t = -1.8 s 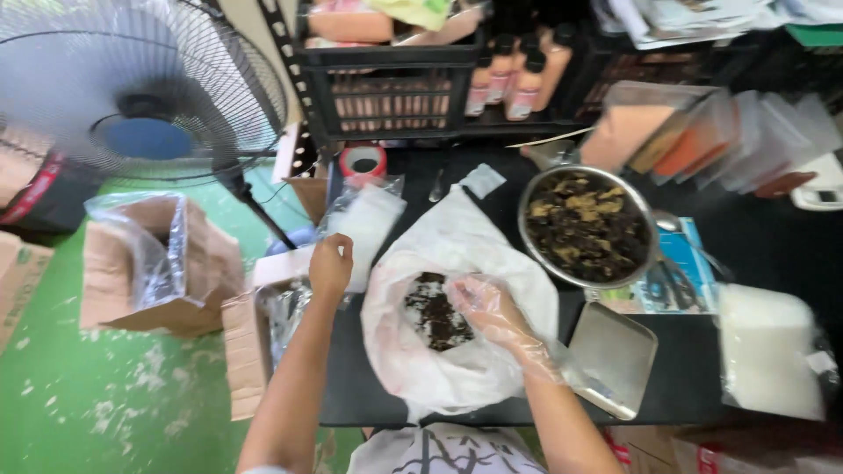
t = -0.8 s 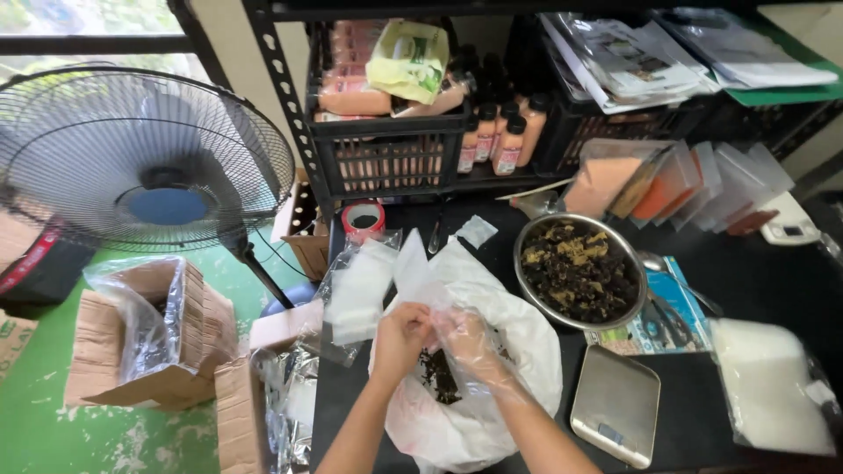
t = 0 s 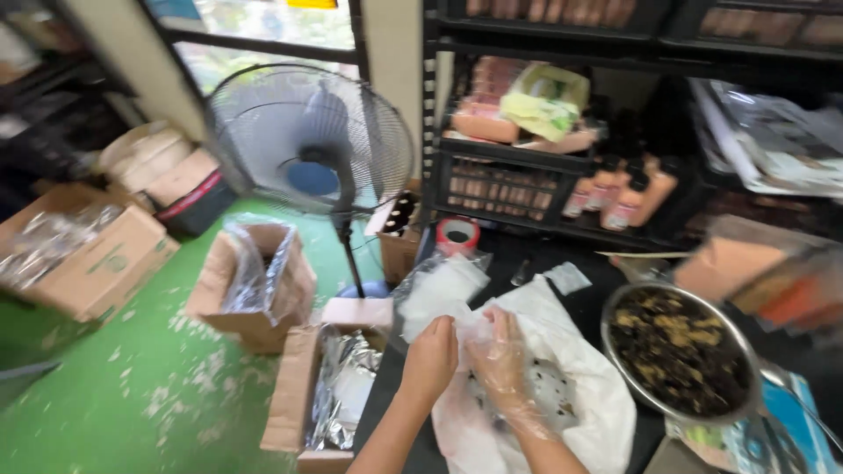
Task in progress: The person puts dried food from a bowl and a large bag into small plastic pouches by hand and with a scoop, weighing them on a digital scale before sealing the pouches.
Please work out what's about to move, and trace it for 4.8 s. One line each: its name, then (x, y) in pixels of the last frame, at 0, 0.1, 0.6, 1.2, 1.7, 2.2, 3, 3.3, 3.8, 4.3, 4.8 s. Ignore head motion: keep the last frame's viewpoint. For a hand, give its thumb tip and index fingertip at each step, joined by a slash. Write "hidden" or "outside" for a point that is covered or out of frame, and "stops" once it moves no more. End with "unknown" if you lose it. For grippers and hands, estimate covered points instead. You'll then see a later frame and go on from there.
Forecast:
translucent plastic pouch: (464, 327) (444, 335) (372, 366) (430, 376) (495, 380) (532, 370) (584, 401) (607, 385) (591, 373) (605, 395) (606, 406)
clump of dried black fungus: hidden hidden hidden hidden hidden hidden hidden hidden hidden (660, 381) (640, 376)
left hand: (450, 334)/(451, 329) (430, 331)/(426, 340) (346, 366)/(337, 365) (367, 367)/(381, 363) (432, 357)/(444, 368) (476, 352)/(478, 343) (565, 431)/(588, 358) (581, 380)/(596, 347) (600, 398)/(586, 327) (616, 420)/(618, 370) (615, 433)/(608, 372)
right hand: (467, 337)/(479, 324) (451, 337)/(456, 333) (404, 373)/(391, 352) (462, 393)/(451, 364) (533, 413)/(516, 386) (555, 414)/(555, 376) (597, 410)/(596, 393) (659, 356)/(662, 345) (696, 320)/(703, 317) (672, 359)/(660, 352) (635, 390)/(630, 372)

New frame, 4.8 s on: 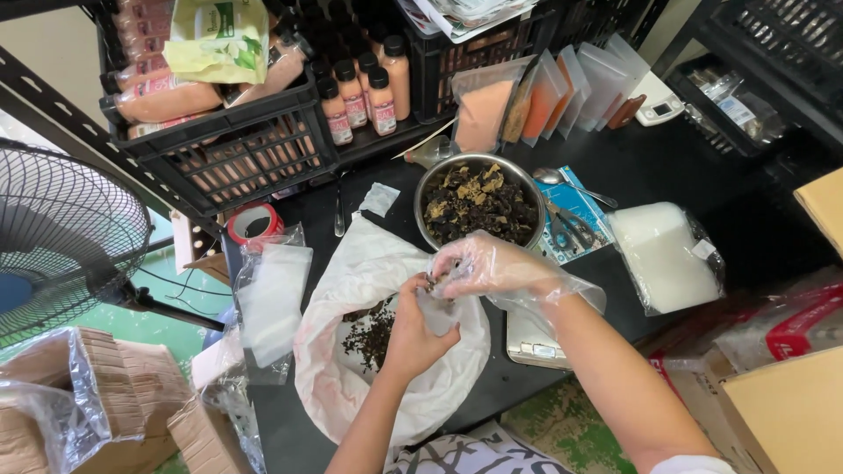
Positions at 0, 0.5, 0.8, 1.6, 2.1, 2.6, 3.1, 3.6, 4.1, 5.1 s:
translucent plastic pouch: (439, 311) (444, 376) (446, 390) (453, 408) (455, 362) (426, 324) (462, 384) (433, 337) (418, 321) (447, 379)
clump of dried black fungus: (437, 279) (456, 340) (444, 357) (448, 439) (446, 386) (397, 318) (451, 413) (432, 368) (418, 344) (448, 409)
clump of dried black fungus: hidden hidden hidden hidden hidden hidden hidden hidden (481, 180) (451, 323)
left hand: (457, 327)/(426, 282) (449, 344)/(456, 294) (430, 352)/(474, 315) (453, 365)/(495, 358) (433, 341)/(435, 315) (405, 319)/(358, 291) (426, 371)/(476, 349) (437, 332)/(445, 280) (386, 283)/(450, 293) (421, 323)/(486, 329)
right hand: (438, 295)/(431, 280) (459, 321)/(448, 317) (448, 323)/(443, 320) (454, 371)/(462, 379) (458, 337)/(463, 344) (452, 368)/(430, 340) (478, 358)/(448, 350) (442, 195)/(453, 197) (472, 180)/(475, 184) (457, 312)/(450, 310)

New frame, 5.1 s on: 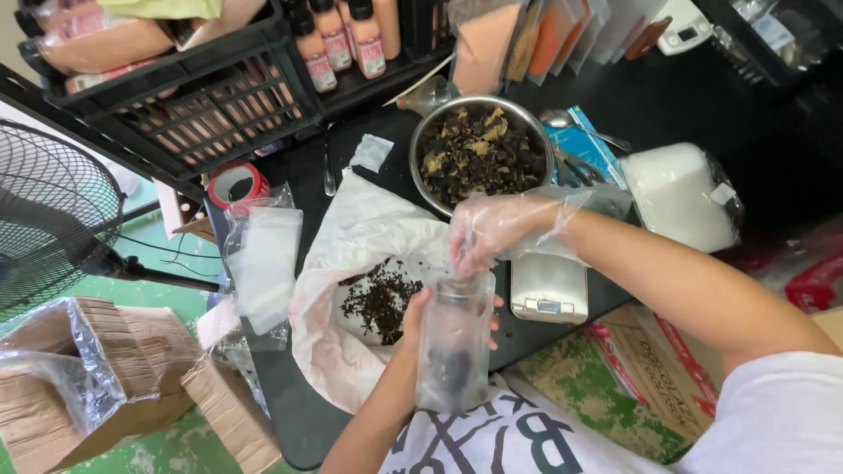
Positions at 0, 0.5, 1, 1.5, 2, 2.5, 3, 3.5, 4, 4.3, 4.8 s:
translucent plastic pouch: (456, 342) (458, 363) (461, 368) (438, 329) (438, 311) (459, 327) (465, 355) (471, 363) (466, 361) (470, 355) (467, 361)
clump of dried black fungus: (457, 373) (457, 387) (456, 397) hidden hidden hidden hidden hidden hidden hidden hidden
clump of dried black fungus: (458, 286) (464, 320) hidden hidden hidden hidden hidden hidden hidden hidden hidden
clump of dried black and tan fungus: hidden hidden hidden hidden (480, 142) (457, 244) (459, 282) (475, 308) (471, 325) (477, 334) hidden
left hand: (426, 286)/(495, 288) (439, 299)/(498, 303) (457, 311)/(502, 315) (431, 298)/(460, 284) (422, 272)/(469, 260) (440, 294)/(504, 290) (443, 307)/(508, 307) (452, 316)/(510, 313) (450, 326)/(508, 311) (457, 303)/(452, 292) (439, 299)/(448, 309)
right hand: (464, 274)/(457, 272) (480, 325)/(466, 319) (482, 333)/(475, 330) (422, 169)/(426, 146) (480, 121)/(479, 121) (452, 219)/(434, 221) (468, 267)/(432, 257) (483, 290)/(450, 294) (489, 320)/(458, 304) (487, 306)/(462, 296) (479, 305)/(456, 288)

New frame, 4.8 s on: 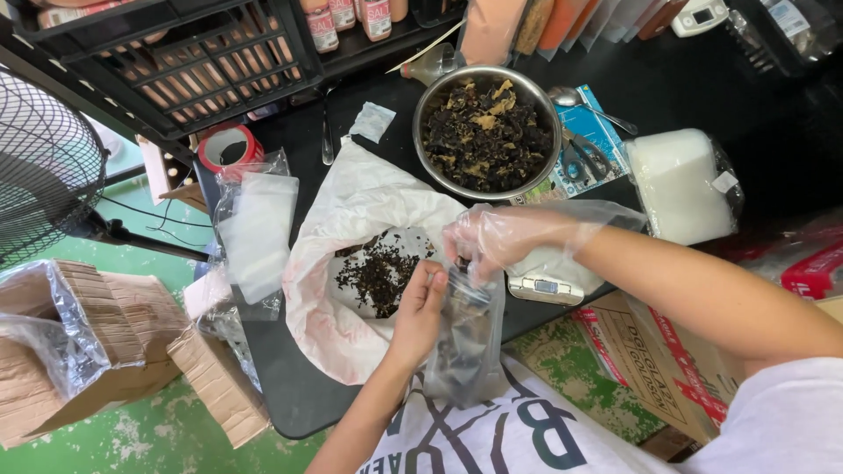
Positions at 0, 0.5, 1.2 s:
left hand: (440, 274)/(448, 284) (455, 278)/(457, 263) (442, 266)/(446, 276)
right hand: (481, 281)/(457, 263) (459, 271)/(450, 262) (464, 288)/(453, 273)

